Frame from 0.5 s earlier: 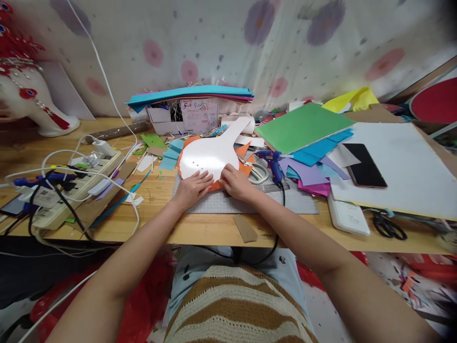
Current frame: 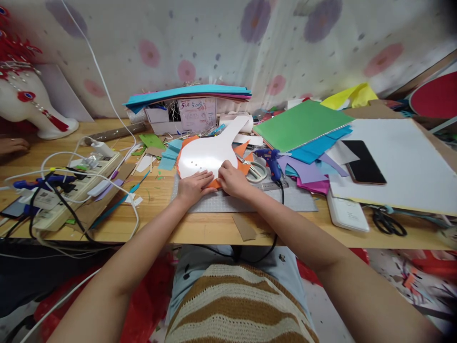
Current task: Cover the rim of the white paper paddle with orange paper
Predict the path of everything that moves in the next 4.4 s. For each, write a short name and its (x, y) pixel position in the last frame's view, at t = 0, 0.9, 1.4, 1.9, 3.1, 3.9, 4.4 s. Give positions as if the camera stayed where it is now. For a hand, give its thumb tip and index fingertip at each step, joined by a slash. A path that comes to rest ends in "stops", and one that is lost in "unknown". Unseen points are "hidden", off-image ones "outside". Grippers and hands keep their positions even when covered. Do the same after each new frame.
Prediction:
left hand: (216, 188)/(215, 177) (219, 181)/(217, 166) (217, 180)/(218, 168) (217, 182)/(217, 168) (216, 180)/(217, 169) (218, 178)/(221, 166) (231, 185)/(221, 164)
right hand: (218, 178)/(218, 178) (218, 177)/(219, 177) (217, 177)/(219, 174) (227, 180)/(227, 173) (228, 172)/(226, 171) (224, 179)/(226, 180) (222, 176)/(223, 176)

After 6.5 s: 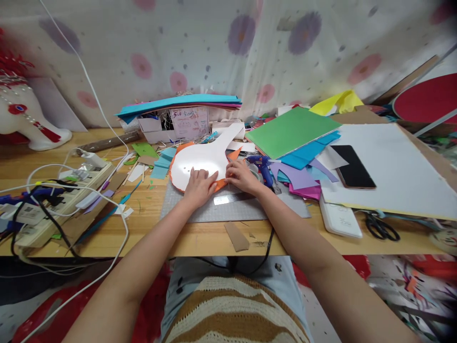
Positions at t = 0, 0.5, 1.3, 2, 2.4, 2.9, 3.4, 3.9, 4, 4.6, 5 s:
white paper paddle with orange rim: (202, 160) (203, 159) (202, 158) (203, 159) (202, 159) (194, 164) stops
left hand: (216, 184)/(218, 173) (216, 183)/(219, 174) (225, 179)/(217, 163) (224, 177)/(217, 165) (221, 178)/(218, 165) (204, 189)/(205, 176) (205, 193)/(207, 179) (209, 192)/(208, 178) (214, 193)/(207, 178) (210, 188)/(207, 178) (215, 199)/(209, 180)
right hand: (224, 180)/(227, 180) (220, 178)/(221, 179) (219, 178)/(221, 178) (225, 170)/(225, 160) (224, 177)/(224, 158) (211, 188)/(212, 174) (213, 183)/(214, 183) (207, 180)/(208, 182) (208, 180)/(208, 182) (254, 178)/(259, 183) (253, 171)/(262, 168)

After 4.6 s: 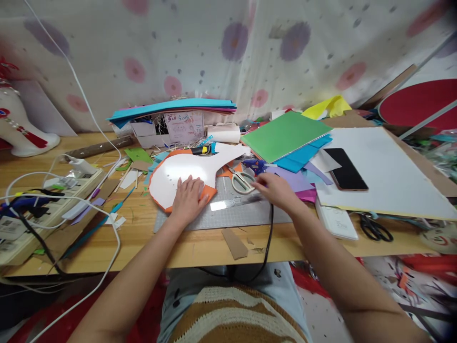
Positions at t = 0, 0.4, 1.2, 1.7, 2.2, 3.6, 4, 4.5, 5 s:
blue hot glue gun: (256, 167) (257, 166) (239, 188) (230, 188) (229, 188) (236, 176) (238, 175) (237, 177) (263, 164)
left hand: (206, 194)/(203, 183) (211, 205)/(205, 186) (207, 208)/(206, 208) (207, 209)/(204, 208) (205, 206)/(199, 207) (203, 205)/(197, 207) stops
right hand: (250, 182)/(255, 187) (249, 175)/(258, 172) (235, 199)/(235, 199) (228, 201)/(223, 198) (228, 200)/(223, 196) (234, 187)/(233, 185) (236, 185)/(233, 182) (237, 187)/(234, 183) (256, 171)/(259, 175)

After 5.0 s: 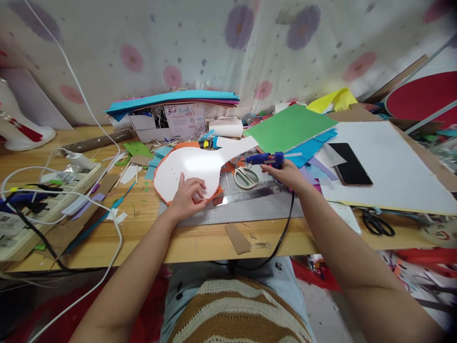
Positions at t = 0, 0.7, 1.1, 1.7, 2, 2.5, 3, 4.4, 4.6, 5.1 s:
left hand: (204, 199)/(199, 200) (204, 199)/(200, 200) (213, 204)/(206, 192) (214, 194)/(204, 196) (210, 190)/(204, 196) (209, 191)/(205, 195) (210, 192)/(218, 186) (209, 190)/(212, 185) stops
right hand: (260, 166)/(262, 171) (242, 191)/(245, 183) (213, 186)/(213, 188) (206, 179)/(207, 180) (206, 177)/(207, 178) (207, 178)/(206, 179) (206, 178)/(207, 181) (203, 180)/(201, 180) (209, 178)/(206, 177) (216, 179)/(214, 178)

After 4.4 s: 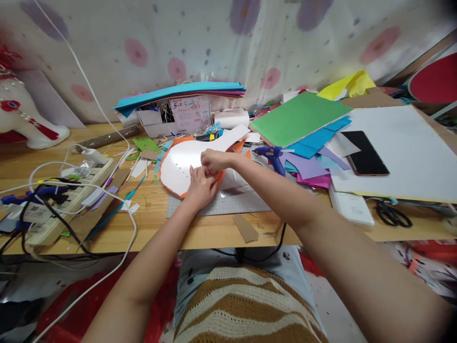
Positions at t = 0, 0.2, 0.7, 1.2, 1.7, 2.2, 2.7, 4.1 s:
right hand: (209, 173)/(207, 173) (215, 171)/(212, 170) (223, 172)/(220, 171) (220, 170)/(217, 171) (219, 166)/(217, 165) (221, 173)/(222, 174) (219, 170)/(221, 173) (213, 186)/(220, 181)

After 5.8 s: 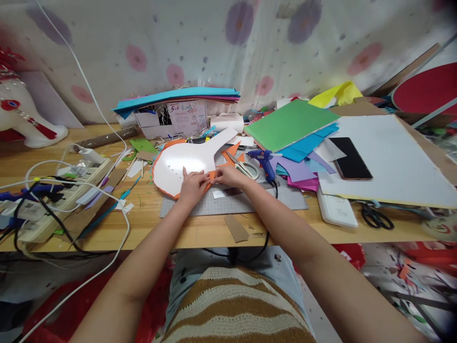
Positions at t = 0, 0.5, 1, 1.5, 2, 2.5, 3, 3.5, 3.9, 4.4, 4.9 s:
left hand: (210, 180)/(210, 182) (209, 180)/(210, 181) (208, 180)/(210, 180) (210, 193)/(212, 180) (206, 192)/(213, 180) stops
right hand: (211, 183)/(217, 182) (211, 183)/(215, 183) (207, 191)/(213, 182) (206, 191)/(212, 181) (207, 190)/(212, 182) (207, 188)/(212, 184) (210, 183)/(213, 177) (159, 174)/(151, 166) (168, 176)/(158, 176) (161, 169)/(159, 169) (160, 168)/(159, 166)

